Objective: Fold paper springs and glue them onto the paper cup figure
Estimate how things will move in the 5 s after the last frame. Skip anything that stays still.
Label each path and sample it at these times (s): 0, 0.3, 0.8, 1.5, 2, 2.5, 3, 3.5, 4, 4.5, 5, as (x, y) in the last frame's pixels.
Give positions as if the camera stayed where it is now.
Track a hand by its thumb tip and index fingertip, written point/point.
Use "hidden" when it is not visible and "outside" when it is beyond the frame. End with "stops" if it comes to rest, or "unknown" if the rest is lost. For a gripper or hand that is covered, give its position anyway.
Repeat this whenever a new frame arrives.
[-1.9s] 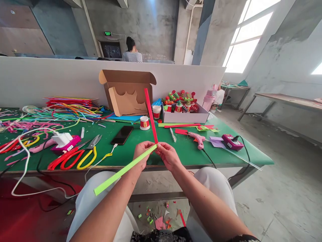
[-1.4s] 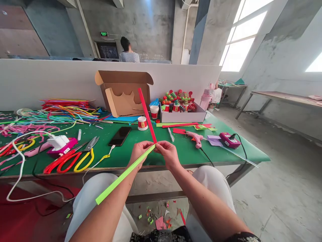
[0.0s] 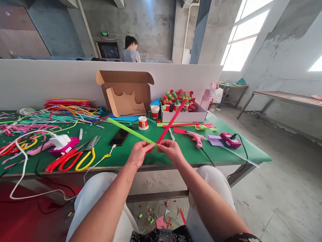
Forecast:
joined red and green paper strips: (156, 144) (154, 144) (156, 143) (157, 143) (171, 134) (165, 138) (155, 144) (156, 144) (151, 142) (145, 140) (155, 152)
left hand: (157, 144)/(154, 146) (157, 142)/(153, 146) (155, 141)/(153, 142) (159, 144)/(157, 146) (163, 185)/(159, 186) (162, 154)/(161, 154) (157, 143)/(155, 145) (159, 144)/(156, 146) (153, 141)/(150, 142) (146, 139)/(144, 139) (159, 155)/(156, 154)
right hand: (156, 144)/(159, 146) (154, 145)/(156, 147) (157, 143)/(159, 145) (157, 142)/(159, 145) (171, 133)/(173, 136) (165, 137)/(167, 140) (155, 144)/(157, 148) (155, 143)/(156, 145) (173, 132)/(173, 136) (202, 122)/(200, 125) (152, 153)/(151, 154)

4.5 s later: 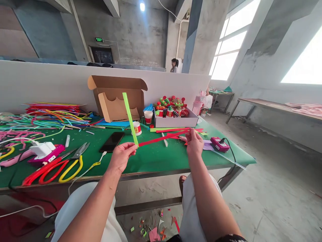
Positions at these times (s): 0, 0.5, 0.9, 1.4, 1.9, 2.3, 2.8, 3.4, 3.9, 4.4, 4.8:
joined red and green paper strips: (137, 145) (148, 157) (153, 168) (150, 165) (151, 149) (147, 149) stops
left hand: (139, 144)/(136, 145) (151, 161)/(149, 159) (155, 168)/(150, 168) (152, 165)/(148, 164) (153, 150)/(150, 151) (149, 149)/(145, 150) stops
right hand: (193, 127)/(192, 130) (144, 159)/(144, 159) (166, 138)/(169, 145) (197, 127)/(194, 129) (149, 147)/(149, 150) (169, 134)/(168, 140) (192, 126)/(189, 131) (186, 129)/(179, 126) (192, 127)/(184, 123) (192, 127)/(184, 125) (193, 128)/(186, 129)

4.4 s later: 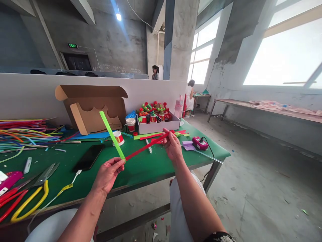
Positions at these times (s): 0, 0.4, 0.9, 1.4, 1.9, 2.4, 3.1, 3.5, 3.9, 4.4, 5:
right hand: (169, 131)/(163, 129) (171, 131)/(165, 133) (168, 130)/(160, 134) (162, 134)/(156, 132) (165, 133)/(160, 136) (171, 130)/(167, 133) (153, 138)/(150, 143) (167, 131)/(167, 139) (133, 154)/(134, 157) (127, 160)/(128, 161) (128, 159)/(129, 162)

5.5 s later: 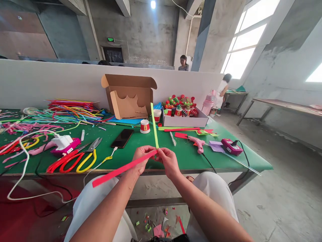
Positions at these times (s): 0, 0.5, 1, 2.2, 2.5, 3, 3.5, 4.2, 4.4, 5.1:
right hand: (157, 147)/(156, 151) (157, 147)/(159, 151) (162, 146)/(163, 151) (158, 149)/(158, 150) stops

